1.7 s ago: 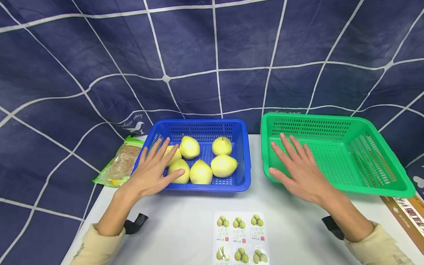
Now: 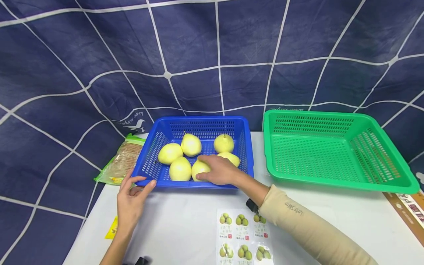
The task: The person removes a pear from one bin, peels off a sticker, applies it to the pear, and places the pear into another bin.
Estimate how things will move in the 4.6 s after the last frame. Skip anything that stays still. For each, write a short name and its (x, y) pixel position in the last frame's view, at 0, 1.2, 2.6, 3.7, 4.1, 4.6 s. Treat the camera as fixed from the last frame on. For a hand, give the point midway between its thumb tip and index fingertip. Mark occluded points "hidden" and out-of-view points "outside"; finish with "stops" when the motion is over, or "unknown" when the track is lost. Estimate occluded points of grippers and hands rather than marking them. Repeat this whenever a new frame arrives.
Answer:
yellow pear: (201, 171) (202, 167) (228, 187) (221, 216) stops
left hand: (145, 182) (144, 182) (143, 180) (188, 208) (213, 219) (212, 221)
right hand: (194, 169) (193, 165) (226, 194) (218, 222) (221, 222) (243, 218)

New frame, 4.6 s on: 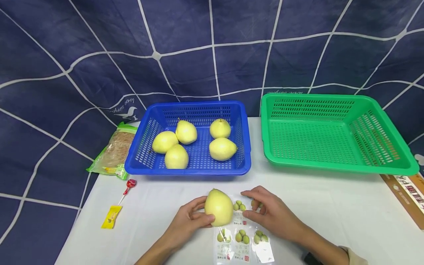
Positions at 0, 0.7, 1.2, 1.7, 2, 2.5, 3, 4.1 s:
yellow pear: (219, 208) (218, 207) (217, 206) (218, 207) (225, 209) (229, 210) (229, 210) hidden
pear label sticker: (257, 211) (257, 211) (257, 211) (259, 217) (259, 218) (260, 218) (262, 218) (267, 215)
left hand: (209, 210) (210, 209) (209, 209) (211, 209) (216, 210) (222, 211) (222, 211) unknown
right hand: (240, 207) (253, 208) (256, 210) (259, 211) (260, 211) (261, 211) (264, 211) (273, 211)

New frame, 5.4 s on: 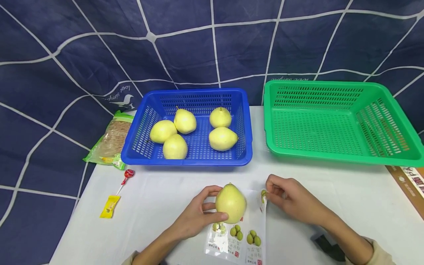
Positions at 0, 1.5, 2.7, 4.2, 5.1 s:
pear label sticker: (264, 201) (271, 207) (264, 196) (235, 213) (229, 201)
left hand: (224, 204) (224, 204) (224, 202) (225, 203) (220, 194)
right hand: (267, 200) (273, 201) (271, 202) (228, 206) (226, 192)

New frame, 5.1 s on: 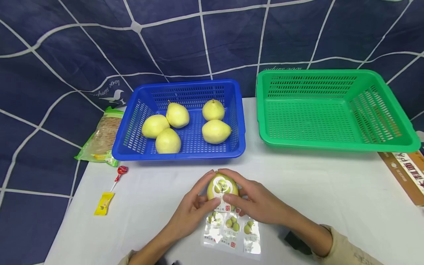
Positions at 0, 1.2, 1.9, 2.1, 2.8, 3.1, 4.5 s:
yellow pear: (223, 193) (224, 193) (227, 194) (226, 196) (227, 195) (231, 194) (309, 109)
pear label sticker: (223, 194) (224, 194) (229, 196) (227, 200) (229, 199) (232, 196) (304, 110)
left hand: (214, 188) (219, 196) (222, 197) (219, 193) (222, 193) (223, 190) (176, 151)
right hand: (219, 185) (222, 192) (225, 185) (227, 185) (225, 193) (229, 189) (310, 100)

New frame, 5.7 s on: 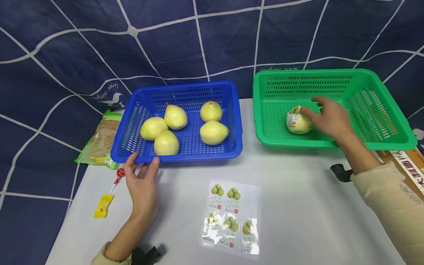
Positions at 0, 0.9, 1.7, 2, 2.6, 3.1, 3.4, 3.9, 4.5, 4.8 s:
yellow pear: (299, 121) (286, 121) stops
yellow pear: (214, 133) (214, 133) (211, 133) (208, 132) (212, 135) (229, 178) (225, 192) (216, 200) (207, 194) (207, 193)
pear label sticker: (293, 118) (273, 123) stops
left hand: (141, 156) (142, 156) (143, 157) (143, 157) (143, 157) (152, 167) (195, 182) (211, 197) (206, 194) (206, 193)
right hand: (308, 101) (208, 122) (202, 135) (201, 131) (209, 136) (224, 184) (220, 198) (218, 199) (230, 198) (230, 198)

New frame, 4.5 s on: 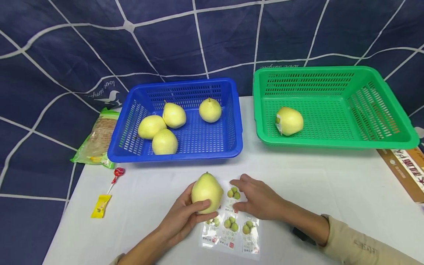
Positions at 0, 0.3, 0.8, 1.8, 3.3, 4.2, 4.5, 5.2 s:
yellow pear: (207, 194) (207, 193) (208, 193) (211, 191) (214, 189) (219, 194) stops
pear label sticker: (233, 199) (233, 199) (233, 198) (232, 197) (218, 192) (224, 193) (224, 194) (223, 190)
left hand: (206, 194) (206, 193) (207, 193) (210, 193) (213, 189) (223, 201) (221, 202) (219, 198)
right hand: (230, 198) (230, 198) (231, 197) (228, 195) (213, 188) (216, 183) (219, 183) (219, 186)

